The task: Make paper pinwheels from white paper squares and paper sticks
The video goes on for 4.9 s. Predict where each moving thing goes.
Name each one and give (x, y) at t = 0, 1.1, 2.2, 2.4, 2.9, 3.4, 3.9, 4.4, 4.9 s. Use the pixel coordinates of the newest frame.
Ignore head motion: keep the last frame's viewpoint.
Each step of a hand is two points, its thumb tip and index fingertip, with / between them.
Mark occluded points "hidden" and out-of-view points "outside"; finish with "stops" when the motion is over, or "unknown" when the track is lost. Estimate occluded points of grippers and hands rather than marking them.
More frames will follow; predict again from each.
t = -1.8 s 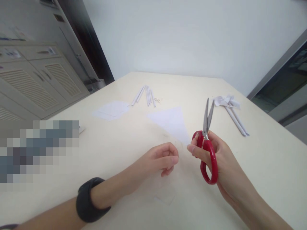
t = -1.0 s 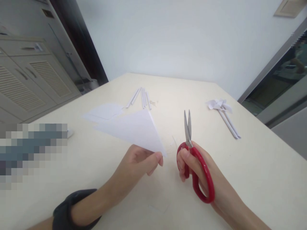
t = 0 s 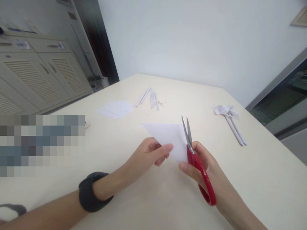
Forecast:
red-handled scissors: (194, 157) (206, 149) (196, 154) (197, 152) (197, 152) (181, 165) stops
folded white paper triangle: (172, 137) (182, 135) (176, 135) (169, 130) (165, 129) (149, 120) (149, 123) stops
left hand: (173, 146)/(160, 162) (145, 116)/(144, 129) (179, 152)/(180, 157) (173, 146)/(176, 150) (177, 154)/(180, 155) (166, 141)/(165, 147) (167, 145)/(162, 160) stops
right hand: (178, 164)/(191, 159) (189, 156)/(201, 155) (180, 160)/(193, 155) (182, 157)/(193, 153) (186, 151)/(190, 157) (177, 167)/(175, 176) (179, 162)/(176, 172) stops

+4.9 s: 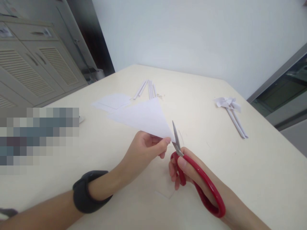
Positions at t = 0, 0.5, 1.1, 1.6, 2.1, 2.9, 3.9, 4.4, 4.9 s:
right hand: (180, 158)/(178, 169) (179, 158)/(178, 170) (179, 157)/(178, 170) (179, 158)/(177, 170) (179, 158)/(178, 171) (178, 159)/(178, 174) (176, 161)/(178, 177) (175, 159)/(180, 174) (175, 161)/(182, 170)

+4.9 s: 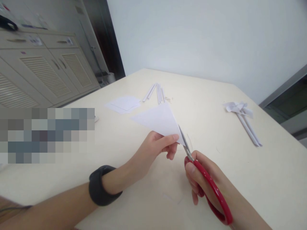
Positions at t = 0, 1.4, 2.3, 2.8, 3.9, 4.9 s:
folded white paper triangle: (161, 121) (158, 125) (162, 128) (162, 128) (162, 130) (164, 131)
left hand: (179, 136)/(173, 152) (179, 139)/(169, 155) (181, 144)/(171, 160) (181, 144)/(172, 160) (178, 138)/(173, 151) (179, 140)/(173, 155)
right hand: (184, 163)/(191, 173) (187, 162)/(185, 177) (190, 161)/(195, 178) (184, 161)/(191, 175) (190, 160)/(198, 181) (187, 163)/(189, 181)

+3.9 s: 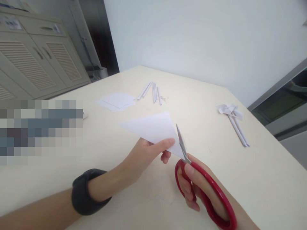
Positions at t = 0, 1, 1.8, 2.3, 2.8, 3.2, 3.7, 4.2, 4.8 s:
folded white paper triangle: (157, 130) (159, 132) (160, 131) (160, 134) (162, 136) stops
right hand: (185, 162)/(192, 184) (181, 165)/(183, 183) (177, 167)/(185, 179) (186, 163)/(187, 187) (184, 164)/(182, 182) (186, 161)/(182, 179) (185, 165)/(182, 180) (184, 167)/(178, 177) (182, 167)/(171, 171)

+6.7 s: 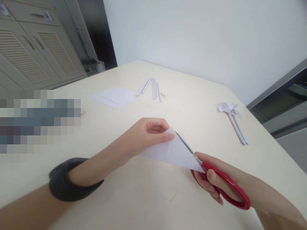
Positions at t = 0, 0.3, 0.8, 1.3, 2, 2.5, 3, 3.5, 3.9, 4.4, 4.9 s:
red-handled scissors: (205, 166) (204, 167) (203, 168) (201, 163) (199, 163) (202, 150) (203, 160) (204, 161) (204, 164) (200, 165) (200, 164)
folded white paper triangle: (171, 150) (170, 151) (169, 151) (168, 149) (167, 149) (167, 153) (171, 152) (171, 150) (171, 152) (177, 164) (177, 165)
left hand: (175, 136)/(170, 140) (175, 136)/(167, 141) (176, 132)/(167, 140) (176, 130)/(167, 138) (175, 132)/(166, 138) (176, 136)/(167, 141) (177, 138)/(172, 142) (176, 136)/(170, 141) (177, 136)/(170, 142) (186, 146)/(180, 151) (186, 146)/(177, 152)
right hand: (206, 168)/(214, 187) (210, 169)/(215, 190) (209, 165)/(219, 194) (196, 169)/(201, 181) (191, 173)/(204, 183) (199, 157)/(208, 168) (204, 175)/(199, 176) (203, 170)/(207, 183) (203, 172)/(209, 187) (199, 175)/(205, 188) (197, 175)/(206, 190)

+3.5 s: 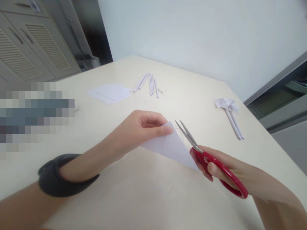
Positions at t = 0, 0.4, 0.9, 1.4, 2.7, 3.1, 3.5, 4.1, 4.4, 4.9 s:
red-handled scissors: (203, 155) (203, 158) (199, 159) (199, 158) (191, 144) (193, 147) stops
folded white paper triangle: (170, 145) (169, 147) (176, 159) (176, 160) (174, 159) (175, 173) (175, 175) (170, 151) (166, 149) (177, 140)
left hand: (174, 130)/(169, 136) (176, 131)/(169, 137) (184, 140)/(178, 146) (185, 140)/(176, 147) (180, 145)/(173, 151) (182, 159)/(176, 164) (178, 168)/(178, 167) (188, 151)/(183, 150) (181, 151)/(173, 150) (181, 143)/(184, 138)
right hand: (202, 164)/(205, 176) (202, 166)/(207, 180) (198, 169)/(203, 182) (196, 169)/(205, 183) (195, 147)/(193, 147) (189, 146)/(188, 155) (183, 154)/(193, 166) (192, 146)/(197, 160) (196, 140)/(190, 156) (192, 145)/(198, 163)

